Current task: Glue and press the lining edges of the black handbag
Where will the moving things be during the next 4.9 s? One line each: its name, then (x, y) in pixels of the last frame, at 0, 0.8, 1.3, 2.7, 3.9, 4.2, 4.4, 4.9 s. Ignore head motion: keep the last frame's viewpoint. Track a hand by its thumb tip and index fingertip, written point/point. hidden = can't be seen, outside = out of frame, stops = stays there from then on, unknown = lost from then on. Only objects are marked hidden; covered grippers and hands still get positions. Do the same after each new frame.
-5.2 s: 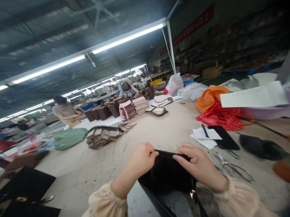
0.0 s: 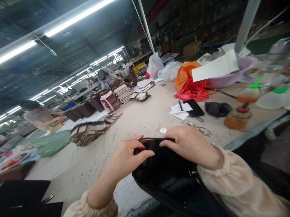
black handbag: (168, 172) (166, 168) (167, 168) (156, 187) (157, 176) (155, 177) (154, 177) (156, 175)
left hand: (153, 152)/(148, 151) (148, 139)/(146, 147) (147, 139)/(144, 148) (142, 163)/(140, 162) (134, 147)/(137, 151) (134, 146)/(137, 150) stops
right hand: (162, 141)/(167, 142) (162, 140)/(168, 142) (164, 141)/(168, 141) (149, 147)/(155, 150) (148, 147)/(157, 152) (147, 147)/(157, 152) (145, 148)/(154, 152) (142, 146)/(154, 150)

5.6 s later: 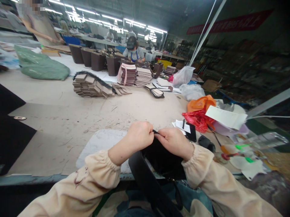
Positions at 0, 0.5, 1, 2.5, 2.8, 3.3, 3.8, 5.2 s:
left hand: (151, 132)/(150, 135) (151, 131)/(150, 135) (150, 132)/(149, 136) (145, 132)/(152, 129) (153, 129)/(153, 129) (154, 126)/(153, 127) (154, 125)/(153, 127) (146, 130)/(147, 123)
right hand: (156, 134)/(161, 141) (161, 144)/(168, 148) (160, 143)/(171, 149) (161, 132)/(162, 137) (160, 130)/(163, 137) (161, 130)/(164, 137) (160, 130)/(164, 137) (159, 127)/(160, 131)

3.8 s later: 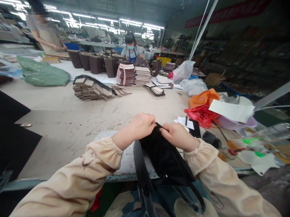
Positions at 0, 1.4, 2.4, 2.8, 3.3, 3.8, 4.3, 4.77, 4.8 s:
black handbag: (162, 158) (158, 161) (158, 163) (158, 162) (159, 162) (159, 162) stops
left hand: (154, 124)/(153, 126) (146, 129)/(147, 122) (147, 130)/(147, 130) (148, 128)/(149, 127) (148, 128)/(150, 127) (149, 130)/(150, 130) (149, 128)/(150, 129) stops
right hand: (161, 129)/(165, 136) (159, 125)/(160, 129) stops

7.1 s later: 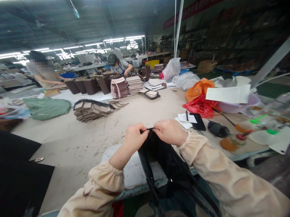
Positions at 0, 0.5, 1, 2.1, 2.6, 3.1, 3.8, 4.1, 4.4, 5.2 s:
black handbag: (168, 164) (168, 166) (168, 167) (166, 170) (167, 170) (165, 170) (165, 169) (164, 169) (163, 170) (160, 169)
left hand: (146, 131)/(147, 133) (146, 131)/(146, 133) (146, 130)/(146, 133) (144, 133)/(145, 132) (146, 133)/(146, 134) (144, 130)/(143, 132) (144, 130)/(144, 133) (143, 131)/(144, 133) (142, 137)/(143, 131) (140, 133)/(135, 138)
right hand: (154, 129)/(157, 132) (155, 129)/(156, 131) (152, 130)/(151, 128) (152, 129)/(154, 130) (153, 129)/(154, 130) (152, 130)/(153, 130) (148, 129)/(148, 130) (150, 129)/(149, 131) (150, 129)/(150, 130) (150, 128)/(151, 129)

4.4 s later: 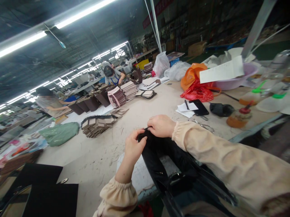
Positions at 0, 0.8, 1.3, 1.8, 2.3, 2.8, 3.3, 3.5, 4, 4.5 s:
left hand: (145, 137)/(144, 131) (143, 134)/(139, 140) (145, 136)/(140, 138) (146, 134)/(143, 137) stops

